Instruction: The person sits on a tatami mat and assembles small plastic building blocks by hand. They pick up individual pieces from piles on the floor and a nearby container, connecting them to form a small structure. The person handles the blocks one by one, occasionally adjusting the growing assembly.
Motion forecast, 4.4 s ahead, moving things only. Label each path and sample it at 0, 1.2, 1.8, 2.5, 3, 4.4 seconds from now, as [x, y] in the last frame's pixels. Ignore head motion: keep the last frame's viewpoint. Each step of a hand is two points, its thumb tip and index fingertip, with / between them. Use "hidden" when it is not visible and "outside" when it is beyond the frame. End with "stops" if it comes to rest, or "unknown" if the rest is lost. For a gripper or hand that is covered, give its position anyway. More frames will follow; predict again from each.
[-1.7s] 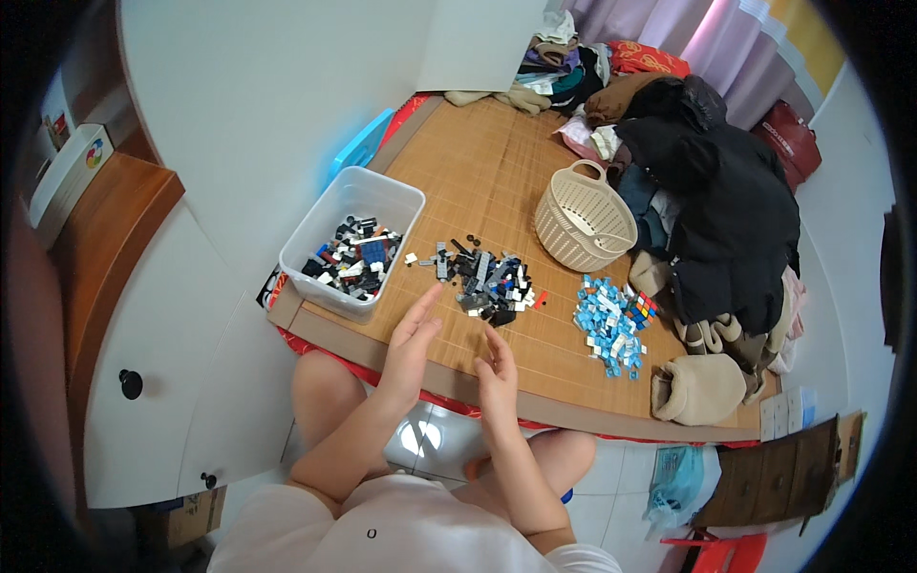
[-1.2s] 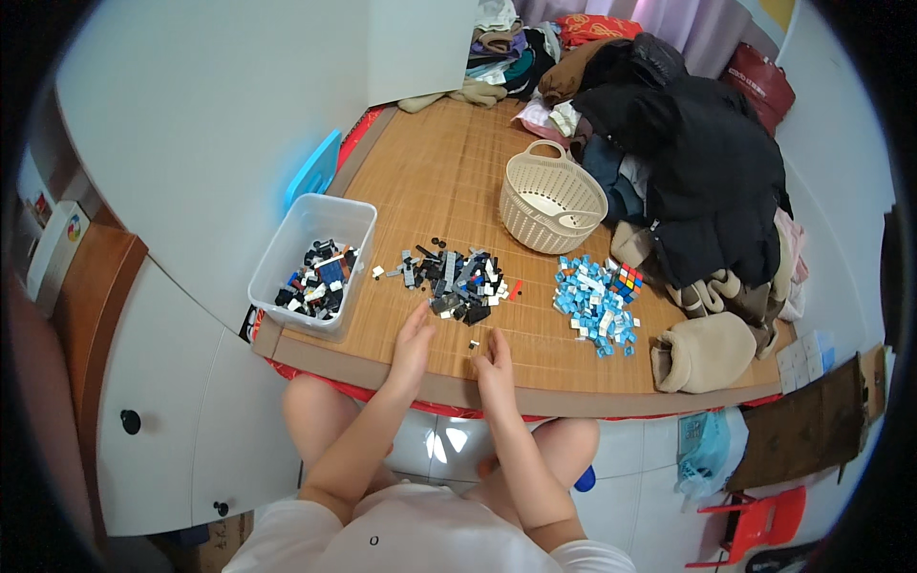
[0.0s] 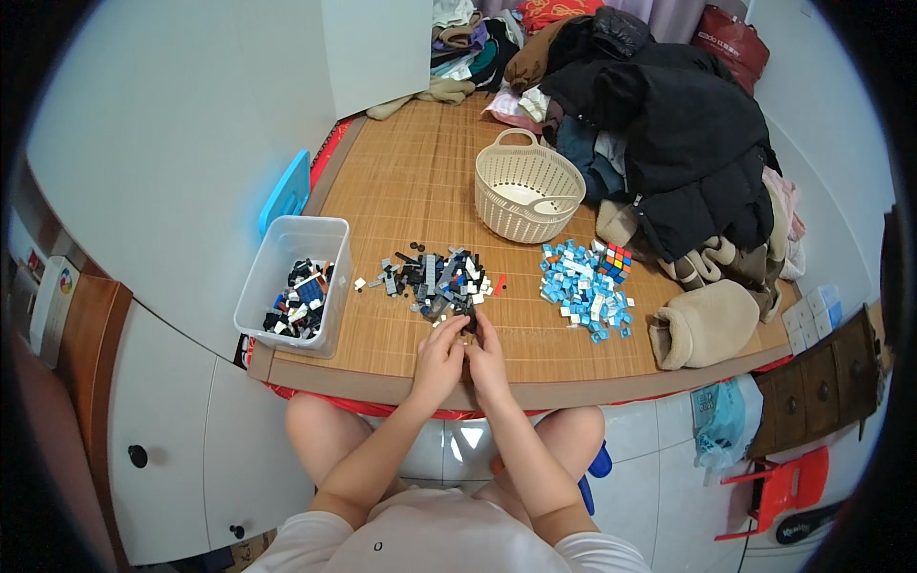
bunch of black blocks: [466, 318] [430, 311] [317, 298] hidden hidden hidden
small bunch of dark and white blocks: hidden hidden [436, 339] [436, 339] hidden [462, 335]
left hand: [458, 342]/[465, 321] [414, 352]/[420, 324] [310, 351]/[305, 320] [305, 353]/[297, 321] [413, 344]/[410, 315] [434, 355]/[439, 330]
right hand: [464, 344]/[476, 312] [438, 349]/[446, 309] [332, 339]/[329, 291] [352, 339]/[352, 295] [446, 346]/[451, 313] [474, 343]/[468, 319]

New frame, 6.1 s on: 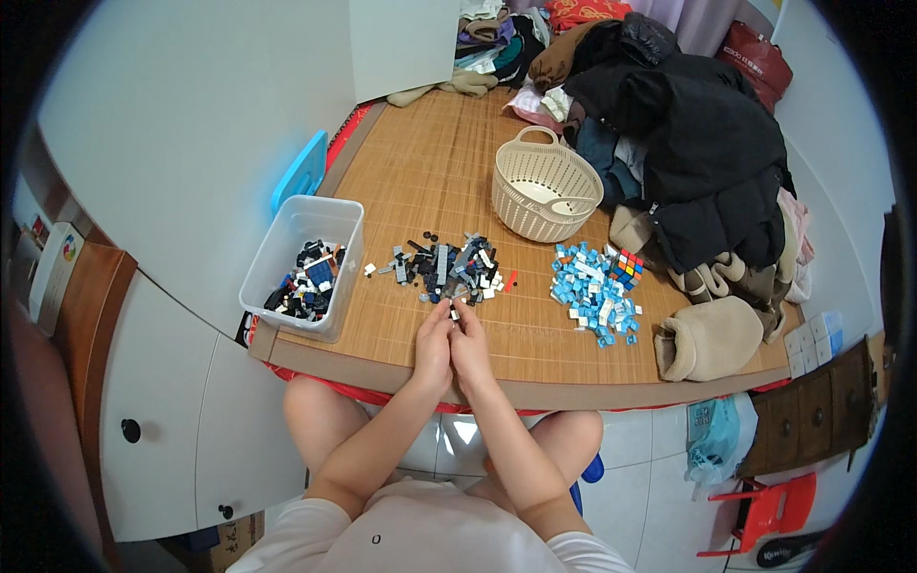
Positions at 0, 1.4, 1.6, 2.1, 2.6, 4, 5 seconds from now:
small bunch of dark and white blocks: [454, 312] [339, 285] [295, 277] hidden hidden hidden hidden
left hand: [449, 320]/[449, 301] [331, 307]/[336, 271] [292, 300]/[297, 265] [266, 305]/[264, 272] [388, 313]/[393, 286] [440, 337]/[442, 317] [455, 338]/[458, 315]
right hand: [452, 327]/[456, 299] [363, 305]/[359, 268] [325, 299]/[320, 260] [329, 304]/[322, 264] [439, 324]/[442, 296] [462, 346]/[469, 309] [457, 342]/[464, 312]

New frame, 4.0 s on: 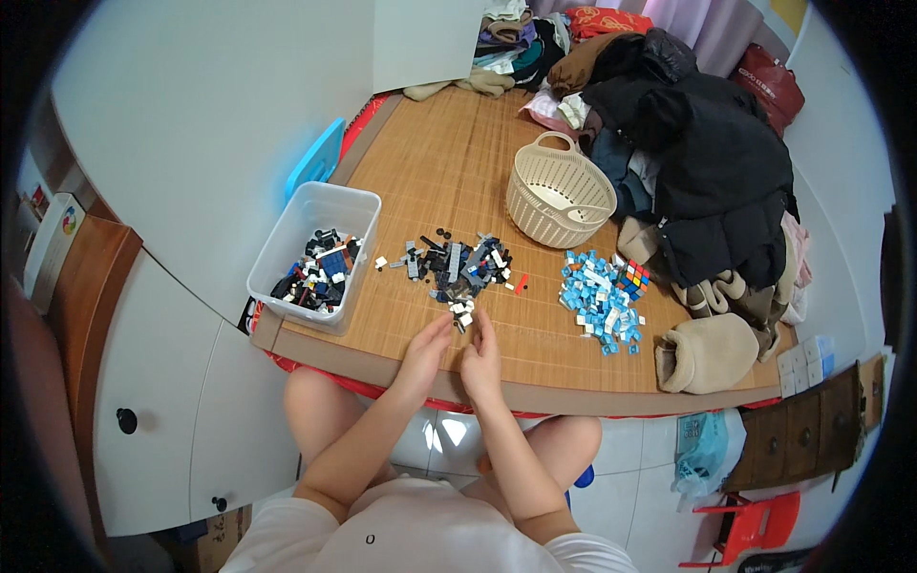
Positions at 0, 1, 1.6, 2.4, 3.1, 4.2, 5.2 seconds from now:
pile of black, grey and white blocks: [458, 265] [458, 265] [458, 265] [458, 265] [458, 265] [463, 270] [453, 292]
small bunch of white and grey blocks: [463, 319] [470, 325] [470, 325] [357, 276] hidden hidden hidden
left hand: [449, 335]/[451, 315] [464, 337]/[468, 314] [461, 346]/[465, 319] [346, 312]/[349, 273] [308, 306]/[313, 274] [423, 256]/[406, 238] [460, 245]/[461, 240]
right hand: [469, 345]/[478, 308] [466, 341]/[474, 312] [464, 347]/[475, 315] [365, 308]/[367, 263] [340, 307]/[340, 266] [503, 267]/[526, 253] [477, 247]/[477, 240]

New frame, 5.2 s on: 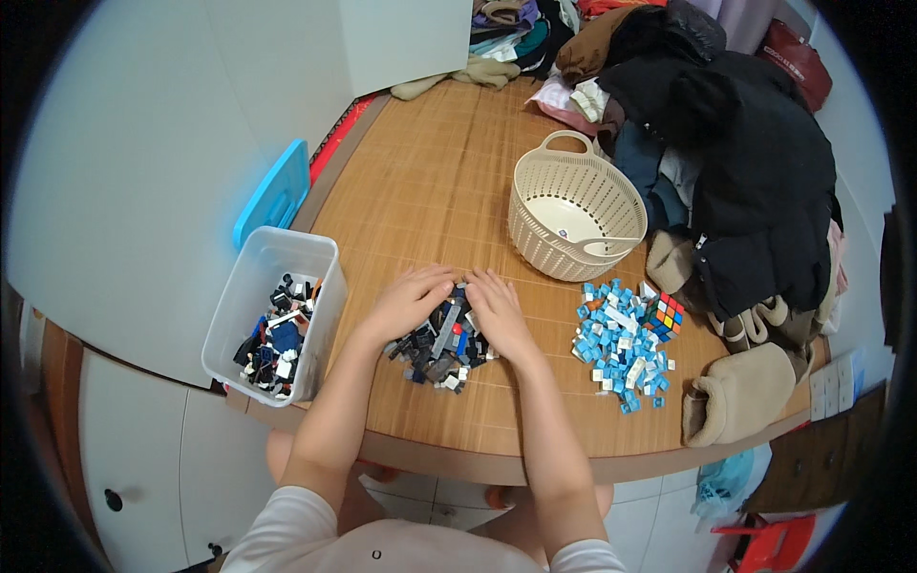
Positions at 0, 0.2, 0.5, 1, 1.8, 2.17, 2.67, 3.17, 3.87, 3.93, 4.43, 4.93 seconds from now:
pile of black, grey and white blocks: [444, 340] [448, 353] [447, 369] [447, 359] stops
small bunch with round black block: hidden hidden hidden hidden [453, 413] [453, 411] [449, 415] [452, 426] [351, 402] [328, 394] hidden hidden
left hand: [448, 287]/[452, 276] [452, 313]/[457, 296] [455, 329]/[464, 322] [413, 410]/[428, 390] [420, 422]/[423, 396] [435, 442]/[444, 411] [445, 437]/[442, 400] [443, 438]/[443, 404] [332, 425]/[327, 371] [313, 419]/[308, 365] [245, 394]/[233, 345] [321, 426]/[322, 382]
right hand: [469, 289]/[473, 273] [469, 304]/[468, 289] [480, 329]/[472, 319] [482, 432]/[491, 401] [446, 446]/[469, 407] [446, 449]/[468, 406] [450, 438]/[461, 408] [453, 443]/[458, 413] [347, 428]/[348, 379] [327, 422]/[330, 372] [276, 393]/[282, 345] [347, 411]/[353, 367]

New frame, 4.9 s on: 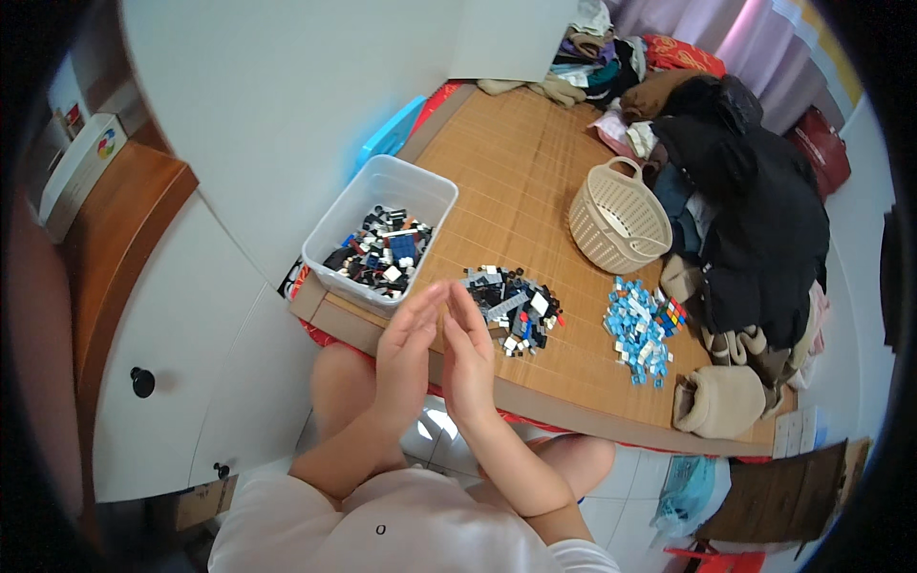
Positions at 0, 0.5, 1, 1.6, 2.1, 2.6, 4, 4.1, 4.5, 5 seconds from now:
left hand: [431, 325]/[439, 287] [489, 376]/[493, 346] [496, 367]/[498, 343] [501, 364]/[506, 345] [505, 364]/[506, 347] [507, 365]/[510, 345] [339, 273]/[341, 236] [338, 274]/[338, 237] [444, 336]/[448, 301] [454, 330]/[454, 305]
right hand: [453, 318]/[457, 285] [516, 386]/[537, 361] [497, 374]/[520, 346] [499, 372]/[517, 345] [502, 370]/[515, 346] [506, 373]/[519, 345] [387, 285]/[392, 234] [395, 287]/[400, 238] [494, 339]/[503, 308] [513, 371]/[533, 346]

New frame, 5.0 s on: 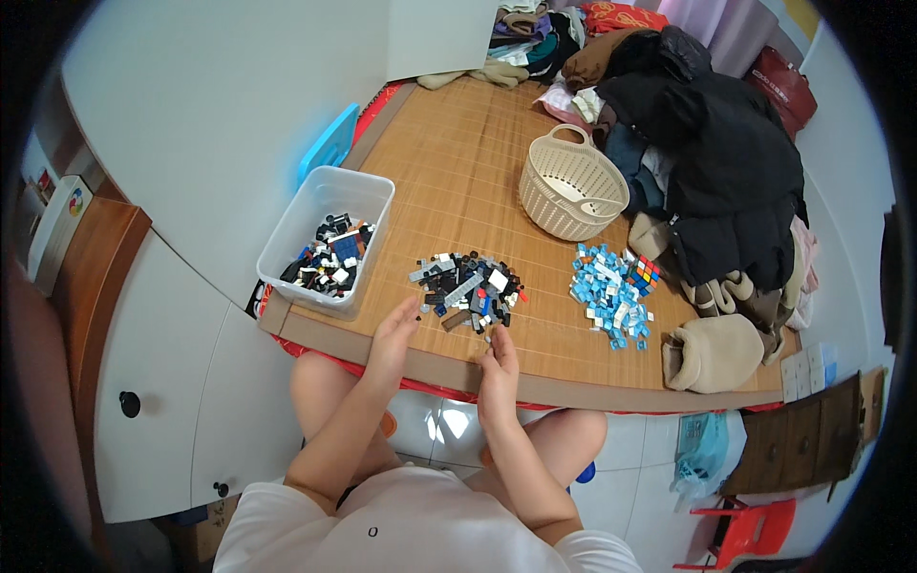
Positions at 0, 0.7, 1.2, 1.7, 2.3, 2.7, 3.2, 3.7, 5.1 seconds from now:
brown plate with small blue block: [456, 321] [456, 321] [457, 321] [459, 323] [452, 312] [401, 280] hidden hidden hidden
left hand: [415, 322]/[414, 298] [436, 335]/[440, 309] [445, 333]/[450, 309] [448, 332]/[455, 312] [439, 329]/[446, 300] [391, 310]/[393, 273] [310, 292]/[304, 253] [313, 297]/[307, 256] [460, 341]/[461, 317]
right hand: [481, 354]/[500, 326] [454, 363]/[473, 330] [450, 349]/[467, 320] [453, 345]/[468, 318] [448, 341]/[462, 307] [407, 322]/[416, 274] [324, 302]/[327, 250] [342, 297]/[336, 256] [471, 355]/[490, 321]

